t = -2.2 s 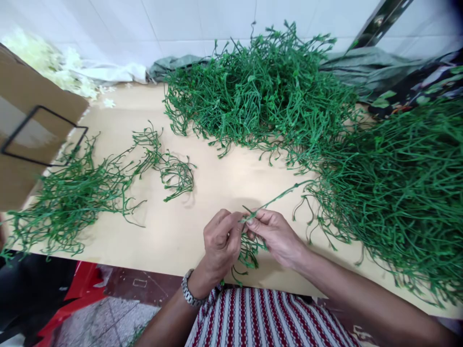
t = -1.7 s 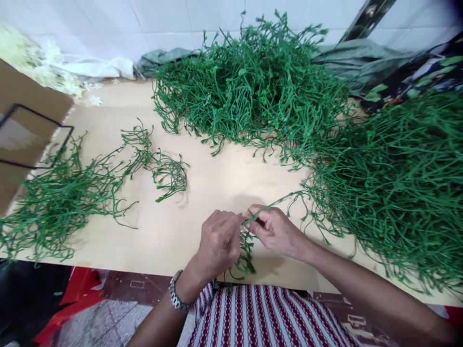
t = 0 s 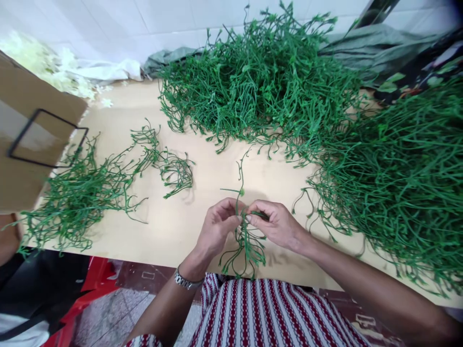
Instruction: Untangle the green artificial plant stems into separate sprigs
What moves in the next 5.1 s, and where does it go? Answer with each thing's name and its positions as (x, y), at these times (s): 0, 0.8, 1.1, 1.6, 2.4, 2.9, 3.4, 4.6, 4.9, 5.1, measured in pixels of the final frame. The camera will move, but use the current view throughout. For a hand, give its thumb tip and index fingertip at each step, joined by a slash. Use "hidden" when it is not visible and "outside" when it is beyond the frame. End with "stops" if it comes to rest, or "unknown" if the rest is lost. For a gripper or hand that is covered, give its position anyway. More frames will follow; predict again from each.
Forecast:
long branching green plastic stem: (242, 224) (247, 222) (244, 225) (247, 238) (240, 220) (240, 224) (241, 220) (244, 217) (249, 216) (250, 220)
handful of short green sprigs: (260, 216) (263, 217) (257, 221) (262, 234) (260, 216) (261, 215) (261, 212) (261, 211) (263, 213) (261, 216)
left hand: (245, 218)/(245, 210) (252, 222)/(251, 216) (247, 226)/(245, 233) (241, 241)/(244, 249) (250, 214)/(245, 213) (248, 217)/(243, 216) (249, 212)/(244, 213) (254, 209)/(251, 210) (253, 219)/(248, 208) (254, 227)/(250, 218)
right hand: (249, 218)/(247, 220) (249, 219)/(248, 222) (250, 225)/(252, 232) (261, 241)/(268, 245) (245, 220)/(245, 222) (247, 224)/(249, 225) (249, 219)/(251, 221) (250, 219)/(254, 222) (248, 220)/(250, 218) (249, 222)/(251, 224)

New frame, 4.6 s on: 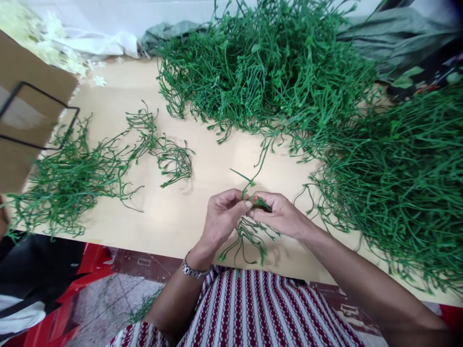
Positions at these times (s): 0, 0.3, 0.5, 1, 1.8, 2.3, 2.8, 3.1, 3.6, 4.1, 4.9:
long branching green plastic stem: (245, 210) (250, 209) (250, 213) (247, 211) (260, 233) (251, 218) (244, 207) (243, 209) (241, 210) (240, 205) (244, 203)
handful of short green sprigs: (262, 204) (264, 207) (261, 209) (262, 212) (270, 232) (271, 218) (261, 208) (261, 211) (260, 212) (274, 201) (267, 208)
left hand: (255, 202)/(252, 203) (254, 212)/(249, 201) (255, 220)/(250, 211) (249, 214)/(245, 219) (251, 232)/(253, 243) (253, 220)/(249, 227) (250, 205)/(243, 208) (250, 205)/(244, 204) (247, 204)/(242, 204) (246, 199)/(238, 200) (233, 193)/(239, 186)
right hand: (250, 212)/(254, 216) (248, 213)/(250, 211) (249, 215)/(250, 217) (249, 217)/(250, 220) (272, 236)/(269, 237) (266, 225)/(274, 231) (248, 210)/(244, 203) (249, 212)/(244, 212) (250, 215)/(245, 221) (260, 213)/(262, 220) (251, 212)/(247, 210)

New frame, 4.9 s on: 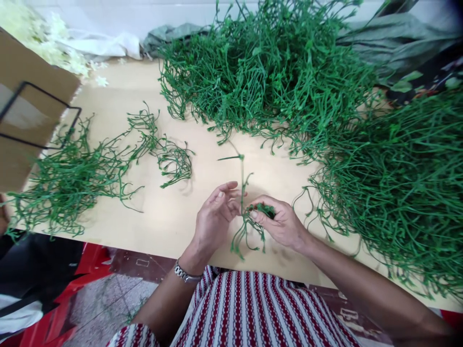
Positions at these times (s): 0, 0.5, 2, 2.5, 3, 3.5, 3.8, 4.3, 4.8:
long branching green plastic stem: (243, 204) (244, 206) (241, 211) (247, 214) (244, 216) (235, 198) (240, 200) (245, 205) (243, 215)
handful of short green sprigs: (265, 210) (262, 216) (256, 220) (254, 232) (252, 224) (250, 216) (250, 217) (253, 221) (253, 225)
left hand: (232, 194)/(238, 188) (245, 219)/(249, 213) (241, 222)/(244, 227) (241, 223)/(240, 234) (245, 222)/(237, 233) (239, 206)/(237, 217) (243, 211)/(240, 221) (247, 222)/(242, 217) (242, 223)/(241, 228)
right hand: (250, 213)/(246, 212) (247, 217)/(252, 220) (247, 224)/(244, 220) (258, 227)/(253, 234) (265, 217)/(265, 224) (240, 222)/(245, 215) (244, 219)/(250, 222) (247, 224)/(245, 226) (248, 228)/(250, 233)

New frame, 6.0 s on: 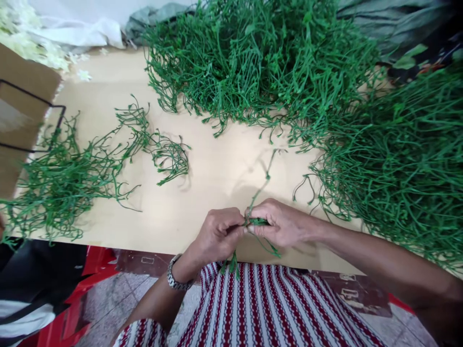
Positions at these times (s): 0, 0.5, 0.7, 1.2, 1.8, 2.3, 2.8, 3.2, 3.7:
long branching green plastic stem: (248, 212) (241, 198) (244, 198) (240, 193) (230, 184) (244, 186) (239, 182) (252, 190) (248, 192)
handful of short green sprigs: (259, 223) (267, 206) (260, 201) (262, 214) (278, 209) (256, 206) (258, 207) (258, 215) (264, 225)
left hand: (246, 228)/(243, 239) (241, 208)/(239, 217) (245, 208)/(243, 214) (250, 210)/(243, 209) (238, 194)/(234, 199) (250, 201)/(244, 208) (248, 207)/(245, 201) (248, 212)/(245, 214) (246, 227)/(252, 235)
right hand: (254, 227)/(265, 230) (256, 210)/(259, 216) (247, 207)/(246, 208) (246, 220)/(256, 226) (258, 209)/(261, 217) (237, 219)/(246, 214) (245, 212)/(252, 217) (260, 216)/(254, 222) (274, 228)/(272, 229)

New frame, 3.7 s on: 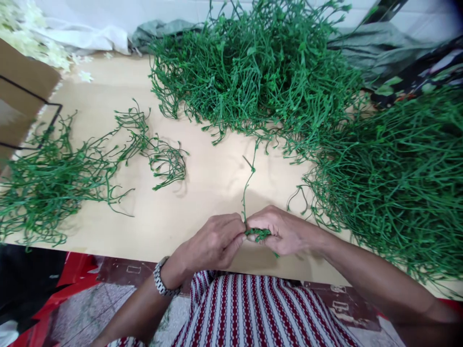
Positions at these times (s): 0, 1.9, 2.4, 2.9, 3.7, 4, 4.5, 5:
long branching green plastic stem: (245, 200) hidden (179, 223) outside hidden hidden hidden hidden
handful of short green sprigs: (259, 234) outside hidden hidden hidden hidden hidden hidden
curled tangle of green stems: (169, 164) (169, 164) (169, 164) (169, 164) (182, 189) (204, 198) (215, 206) (229, 221)
small loose cluster of green stems: (134, 128) (134, 128) (134, 128) (134, 128) (145, 147) (182, 152) (171, 162) (190, 184)
right hand: (269, 238)/(267, 238) outside unknown

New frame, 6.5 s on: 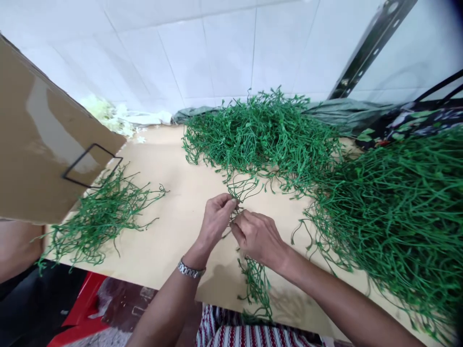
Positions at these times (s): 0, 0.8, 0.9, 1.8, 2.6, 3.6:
small loose cluster of green stems: (239, 196) (271, 244) (272, 244) (277, 253) (273, 258) (270, 274)
left hand: (236, 201)/(237, 209) (260, 236)/(266, 241) (262, 239)/(269, 245) (267, 243)/(272, 252) (266, 247)/(272, 256) (269, 258)/(273, 263)
right hand: (236, 225)/(237, 228) (277, 240)/(272, 235) (280, 243)/(275, 234) (286, 245)/(278, 244) (283, 252)/(272, 245) (282, 245)/(274, 248)

